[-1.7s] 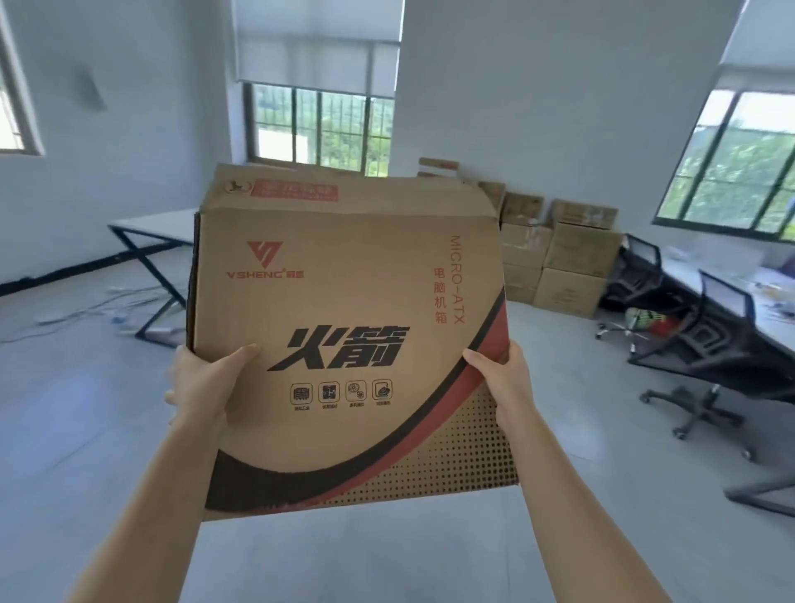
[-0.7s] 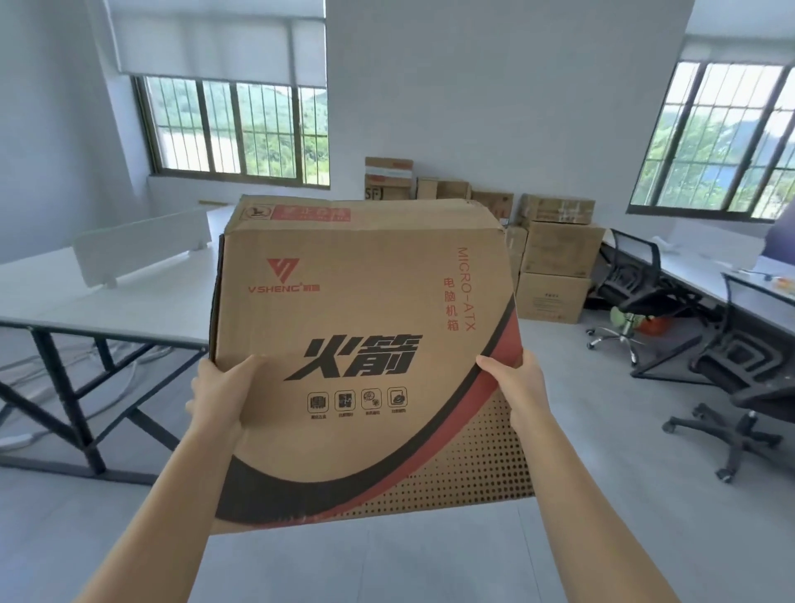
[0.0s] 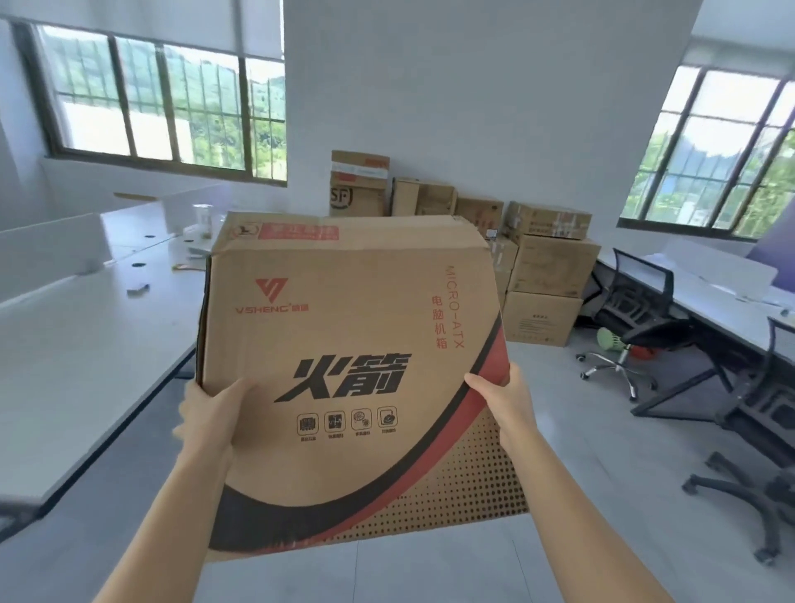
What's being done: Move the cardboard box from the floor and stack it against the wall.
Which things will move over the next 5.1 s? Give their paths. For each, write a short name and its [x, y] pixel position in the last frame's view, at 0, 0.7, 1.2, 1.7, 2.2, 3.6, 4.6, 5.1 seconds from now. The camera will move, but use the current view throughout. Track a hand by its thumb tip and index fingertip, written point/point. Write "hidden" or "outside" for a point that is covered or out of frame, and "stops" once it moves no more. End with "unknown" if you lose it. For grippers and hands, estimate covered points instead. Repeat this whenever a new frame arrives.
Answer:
brown cardboard computer case box with red and black swoosh: [358, 382] [449, 290] [453, 279] [462, 279] [473, 248] [484, 162] [483, 170] hidden
left hand: [252, 373]/[213, 374] [395, 283]/[372, 283] [413, 275]/[398, 277] [430, 275]/[418, 279] [445, 241]/[432, 242] [462, 175]/[457, 168] [457, 205]/[455, 201] [448, 251]/[443, 254]
right hand: [464, 370]/[483, 359] [501, 297]/[513, 302] [494, 288]/[504, 287] [497, 288]/[507, 291] [500, 257]/[507, 259] [499, 178]/[507, 175] [471, 212]/[472, 209] [447, 249]/[442, 251]

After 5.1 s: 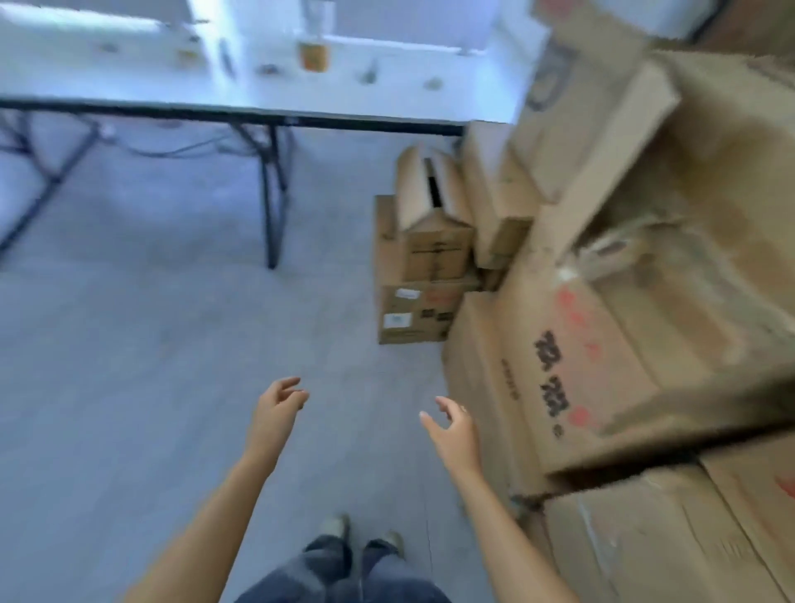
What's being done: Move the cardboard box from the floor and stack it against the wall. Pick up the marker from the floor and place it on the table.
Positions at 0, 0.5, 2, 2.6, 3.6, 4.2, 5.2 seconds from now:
left hand: [302, 393]/[301, 382] outside unknown
right hand: [421, 415]/[433, 401] [196, 505]/[211, 475] unknown

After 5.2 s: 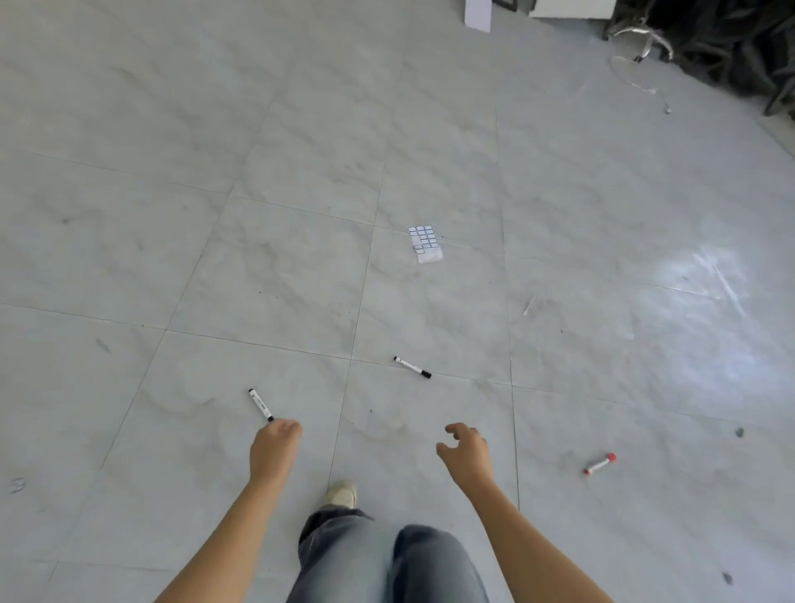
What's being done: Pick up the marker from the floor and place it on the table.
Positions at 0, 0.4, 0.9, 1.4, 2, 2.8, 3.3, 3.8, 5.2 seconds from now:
white marker with black cap: [261, 405] [261, 405] [262, 399] [392, 370] [462, 383] [453, 376] [490, 333] [613, 331] outside
white marker with black cap: [412, 367] [412, 367] [405, 362] [485, 389] [593, 458] [567, 430] [614, 396] [747, 431] outside
white marker with red cap: [600, 464] [600, 464] [600, 464] [600, 464] [606, 457] [559, 426] [591, 389] [703, 416] outside
left hand: [300, 422]/[301, 437] [296, 405]/[292, 406] [273, 411]/[258, 414] [389, 382]/[386, 376] [455, 391]/[455, 385] [448, 386]/[447, 377] [483, 349]/[479, 339] [607, 348]/[608, 335] outside
right hand: [441, 444]/[446, 427] [412, 375]/[414, 366] [411, 367]/[412, 359] [481, 394]/[484, 395] [580, 457]/[586, 462] [554, 431]/[558, 434] [594, 404]/[601, 401] [732, 456]/[743, 442] outside

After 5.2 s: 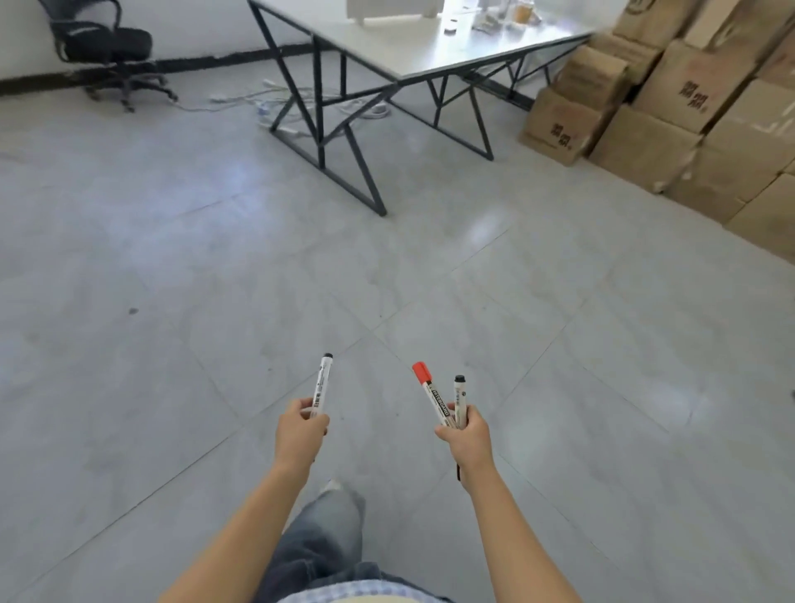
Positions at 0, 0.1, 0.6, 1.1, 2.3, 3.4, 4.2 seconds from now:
white marker with black cap: [320, 390] [332, 360] [386, 244] [418, 144] [484, 62] [472, 39] [472, 35]
white marker with black cap: [461, 408] [462, 378] [474, 262] [493, 150] [528, 76] [497, 31] [478, 32]
white marker with red cap: [434, 394] [437, 361] [458, 226] [485, 118] [524, 51] [499, 13] [491, 13]
left hand: [320, 420]/[321, 401] [333, 389]/[333, 373] [385, 259]/[386, 252] [420, 156]/[419, 151] [485, 69]/[485, 66] [475, 42]/[471, 45] [476, 36]/[473, 41]
right hand: [436, 431]/[444, 411] [439, 401]/[447, 381] [456, 274]/[463, 262] [481, 159]/[485, 151] [519, 82]/[522, 78] [497, 39]/[497, 34] [485, 35]/[479, 35]

